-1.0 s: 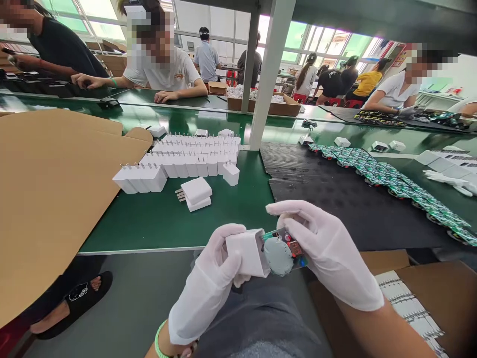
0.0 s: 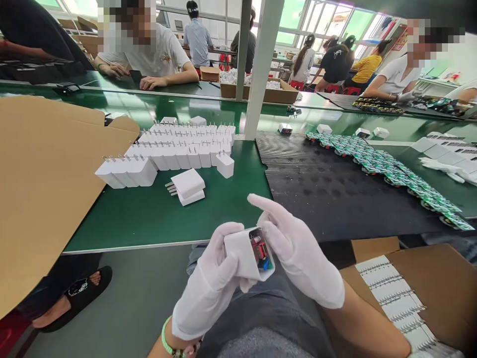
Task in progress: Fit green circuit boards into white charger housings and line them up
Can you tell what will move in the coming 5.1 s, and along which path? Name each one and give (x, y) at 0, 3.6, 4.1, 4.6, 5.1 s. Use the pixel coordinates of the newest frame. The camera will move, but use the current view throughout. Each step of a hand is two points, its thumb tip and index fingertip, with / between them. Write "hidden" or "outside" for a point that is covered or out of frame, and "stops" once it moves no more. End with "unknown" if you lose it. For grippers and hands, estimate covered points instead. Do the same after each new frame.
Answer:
white charger housing: (225, 165) (238, 194) (277, 234) (274, 250) (274, 260)
green circuit board: hidden (471, 218) (332, 235) (291, 249) (286, 261)
left hand: (237, 249)/(244, 231) (243, 195)/(241, 183) (270, 244)/(280, 218) (268, 248)/(278, 228) (277, 265)/(284, 239)
right hand: (259, 222)/(247, 201) (471, 203)/(464, 204) (342, 205)/(310, 192) (289, 216)/(273, 198) (316, 236)/(271, 205)

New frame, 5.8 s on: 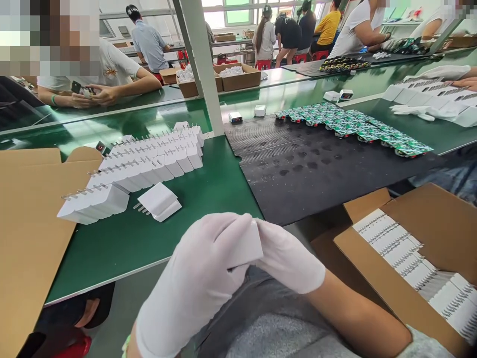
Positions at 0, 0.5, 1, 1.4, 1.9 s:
white charger housing: (244, 245) (235, 248) (228, 265) (226, 268) (236, 273)
green circuit board: (258, 252) (257, 240) (262, 261) (265, 266) (255, 271)
left hand: (234, 246)/(254, 223) (233, 250)/(239, 224) (251, 273)/(229, 237) (250, 284)/(227, 240) (268, 288)/(230, 246)
right hand: (256, 219)/(238, 235) (259, 238)/(239, 213) (258, 306)/(260, 222) (260, 309)/(252, 224) (257, 276)/(234, 221)

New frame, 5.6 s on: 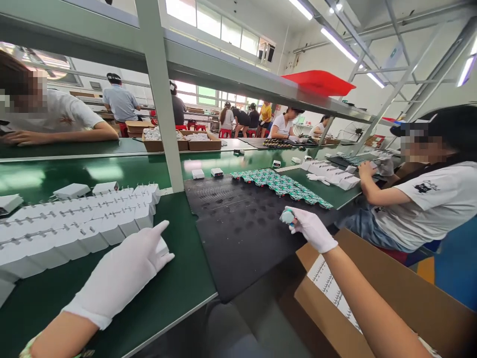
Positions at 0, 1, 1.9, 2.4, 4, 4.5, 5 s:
white charger housing: hidden (185, 313) (181, 343) (186, 349) hidden hidden hidden
green circuit board: (288, 218) (214, 300) (199, 335) (203, 340) hidden hidden hidden
right hand: (291, 207)/(285, 210) (207, 266)/(193, 245) (193, 290)/(194, 245) (191, 330)/(176, 330) (237, 245)/(230, 232) (315, 202)/(321, 195) (320, 199)/(323, 197)

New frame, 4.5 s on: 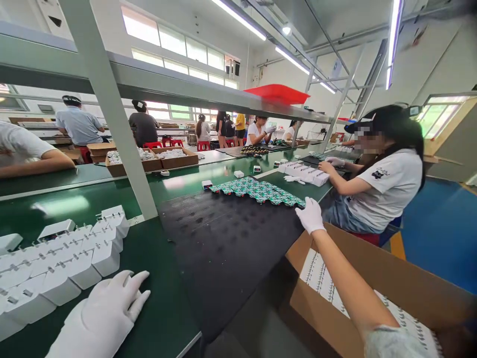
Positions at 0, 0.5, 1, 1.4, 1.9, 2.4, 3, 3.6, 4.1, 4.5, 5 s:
white charger housing: hidden hidden (150, 296) (175, 348) outside outside outside outside outside outside outside
green circuit board: (301, 204) (303, 203) (280, 222) (212, 318) (180, 352) outside outside outside (189, 357) outside outside
right hand: (295, 204)/(299, 197) (299, 201)/(301, 197) (272, 215)/(273, 212) (200, 282)/(192, 279) (178, 309)/(168, 297) outside/(145, 329) outside/(155, 338) outside/(174, 334) outside/(166, 315) outside/(178, 334) outside

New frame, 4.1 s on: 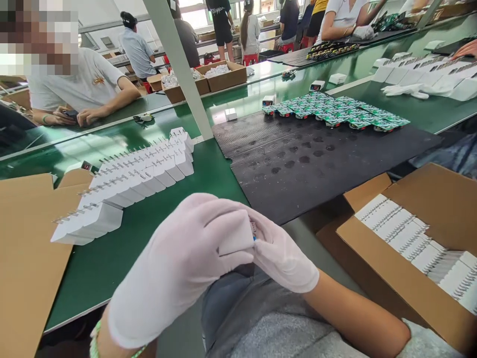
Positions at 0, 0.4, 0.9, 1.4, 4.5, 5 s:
white charger housing: (236, 235) (229, 248) (228, 258) (234, 265) hidden hidden
green circuit board: (253, 232) (254, 242) (254, 257) (247, 262) hidden hidden
white charger housing: hidden hidden hidden hidden (194, 189) (184, 186)
white charger housing: hidden hidden hidden hidden (195, 201) (184, 196)
left hand: (251, 239)/(243, 233) (250, 276)/(232, 223) (241, 261)/(226, 231) (250, 275)/(227, 238) (180, 173)/(180, 181) (172, 184)/(162, 169)
right hand: (252, 240)/(231, 203) (242, 262)/(243, 216) (254, 278)/(239, 231) (262, 327)/(250, 204) (353, 125)/(360, 113) (350, 119)/(354, 117)

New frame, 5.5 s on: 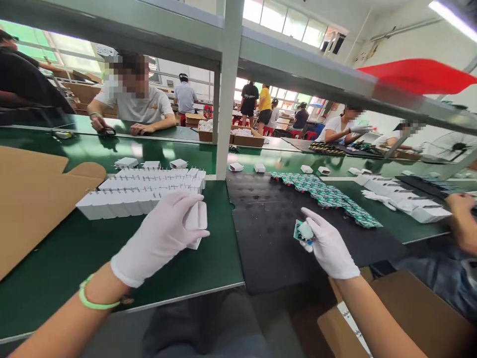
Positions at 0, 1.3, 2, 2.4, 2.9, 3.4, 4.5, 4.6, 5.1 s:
white charger housing: hidden (207, 302) (220, 295) (198, 295) (194, 330) (190, 334) (205, 307) (201, 309) (196, 330)
green circuit board: (303, 233) (212, 302) (223, 299) (230, 296) (232, 329) (221, 335) (242, 306) (242, 310) (249, 329)
right hand: (309, 216)/(302, 209) (227, 284)/(204, 244) (225, 270)/(207, 263) (219, 349)/(229, 255) outside/(239, 287) outside/(224, 269) (236, 339)/(241, 256) outside/(249, 266) outside/(246, 283)

